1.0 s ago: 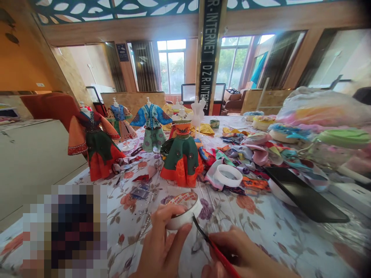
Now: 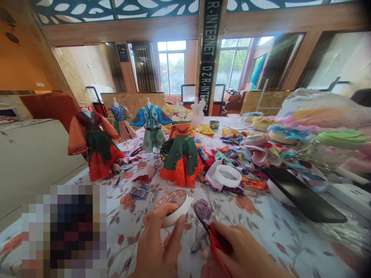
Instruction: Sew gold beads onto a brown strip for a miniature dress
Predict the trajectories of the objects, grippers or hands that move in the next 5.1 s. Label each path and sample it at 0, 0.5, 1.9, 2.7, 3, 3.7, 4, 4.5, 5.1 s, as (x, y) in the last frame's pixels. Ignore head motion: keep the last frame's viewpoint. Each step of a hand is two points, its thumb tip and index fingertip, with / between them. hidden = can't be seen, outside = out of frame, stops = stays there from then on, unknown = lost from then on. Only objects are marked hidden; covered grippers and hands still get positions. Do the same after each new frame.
white tape roll: (173, 208) (175, 210) (211, 206) (233, 171) (232, 171) (230, 171) (230, 171) (225, 169) (223, 172)
red-handled scissors: (212, 235) (238, 204) hidden (259, 214) stops
left hand: (180, 218)/(175, 208) (178, 224)/(176, 212) (216, 211)/(217, 203) (237, 177)/(238, 165) (237, 177)/(239, 164) (236, 178)/(235, 166) (235, 178)/(236, 166) (236, 170)/(235, 165) (235, 174)/(238, 170)
right hand: (214, 246)/(212, 251) (234, 205)/(244, 215) (230, 199)/(233, 208) (248, 171)/(250, 176) (247, 170)/(251, 176) (246, 172)/(249, 176) (246, 171)/(246, 174) (245, 171)/(245, 176) (245, 173)/(244, 179)

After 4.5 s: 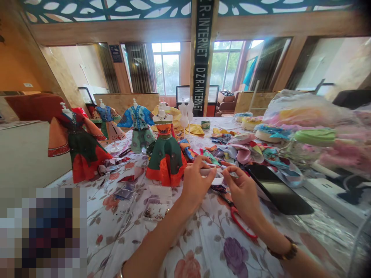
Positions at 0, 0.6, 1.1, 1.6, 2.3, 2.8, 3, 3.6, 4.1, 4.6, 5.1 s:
white tape roll: (205, 168) (202, 171) (203, 170) (199, 171) (204, 173) (205, 172) (208, 170) (212, 172) (213, 174) (213, 175) (209, 171)
left hand: (215, 169)/(213, 164) (214, 173)/(215, 169) (214, 172)/(216, 171) (209, 170)/(206, 169) (213, 177)/(213, 176) (210, 167)/(206, 168) (213, 166)/(211, 164) (218, 171)/(216, 166) (221, 172)/(220, 166) (208, 168)/(221, 172) (189, 192)/(193, 195)
right hand: (221, 169)/(222, 174) (221, 171)/(222, 177) (223, 171)/(222, 176) (221, 170)/(218, 172) (220, 174)/(221, 180) (231, 168)/(231, 173) (234, 167)/(235, 168) (224, 171)/(229, 167) (228, 170)/(230, 169) (226, 171)/(226, 171) (193, 201)/(194, 207)

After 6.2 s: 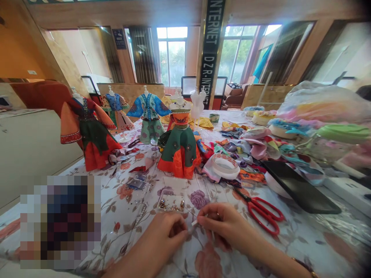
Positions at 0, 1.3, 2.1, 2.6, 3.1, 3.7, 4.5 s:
left hand: (189, 233)/(189, 238) (189, 228)/(180, 219) (191, 229)/(180, 220) (191, 228)/(178, 222) (190, 230)/(176, 223) (188, 231)/(179, 227) (181, 234)/(186, 230)
right hand: (196, 218)/(198, 225) (191, 222)/(196, 238) (191, 222)/(195, 238) (190, 223)/(193, 236) (194, 228)/(193, 235) (199, 223)/(189, 222) (209, 224)/(195, 232)

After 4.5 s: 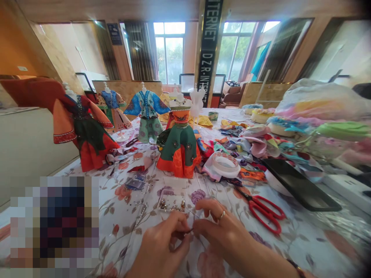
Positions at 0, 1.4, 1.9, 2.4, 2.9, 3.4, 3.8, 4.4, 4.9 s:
brown strip with gold beads: (190, 231) (196, 225) (189, 210) (194, 207) (195, 200) (199, 202) (197, 200) (197, 199) (194, 192)
left hand: (183, 235)/(187, 232) (178, 266)/(198, 246) (170, 220)/(183, 224) (172, 206)/(174, 208) (172, 206)/(169, 212) (170, 211)/(158, 218) (163, 225)/(166, 235) (157, 244)/(180, 225) (145, 236)/(176, 216)
right hand: (210, 225)/(197, 233) (209, 223)/(199, 216) (199, 216)/(199, 216) (207, 208)/(205, 204) (211, 199)/(211, 197) (226, 194)/(227, 198) (216, 191)/(218, 184) (223, 186)/(223, 186) (222, 181)/(220, 183)

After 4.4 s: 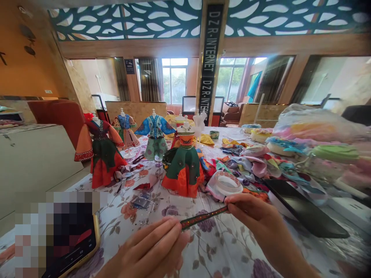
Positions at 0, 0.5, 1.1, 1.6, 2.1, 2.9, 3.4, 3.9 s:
brown strip with gold beads: (203, 217) (201, 210) (193, 173) (192, 149) (187, 144) stops
left hand: (170, 259)/(189, 243) (160, 250)/(186, 232) (176, 186)/(168, 192) (181, 157)/(173, 157) (172, 149)/(165, 143) (164, 142)/(165, 139) (165, 139)/(166, 136) (166, 137)/(168, 135)
right hand: (228, 206)/(227, 205) (226, 200)/(224, 202) (210, 158)/(213, 154) (205, 140)/(209, 136) (200, 142)/(204, 137) (201, 137)/(198, 137) (199, 136)/(196, 132) (197, 135)/(195, 132)

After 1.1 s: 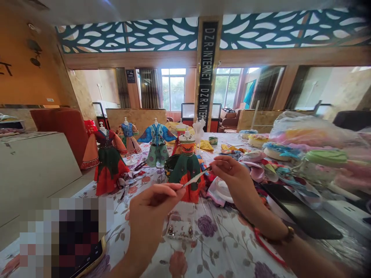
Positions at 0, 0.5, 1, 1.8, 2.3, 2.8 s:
brown strip with gold beads: (196, 178) (195, 157) (189, 151) stops
left hand: (181, 191)/(175, 197) (185, 164)/(177, 164) (176, 156)/(169, 151) (168, 150)/(168, 147) (168, 147)/(169, 144) (169, 145)/(170, 142)
right hand: (211, 165)/(214, 161) (206, 148)/(210, 144) (201, 150)/(204, 144) (202, 145)/(199, 144) (199, 143)/(197, 140) (197, 143)/(196, 140)

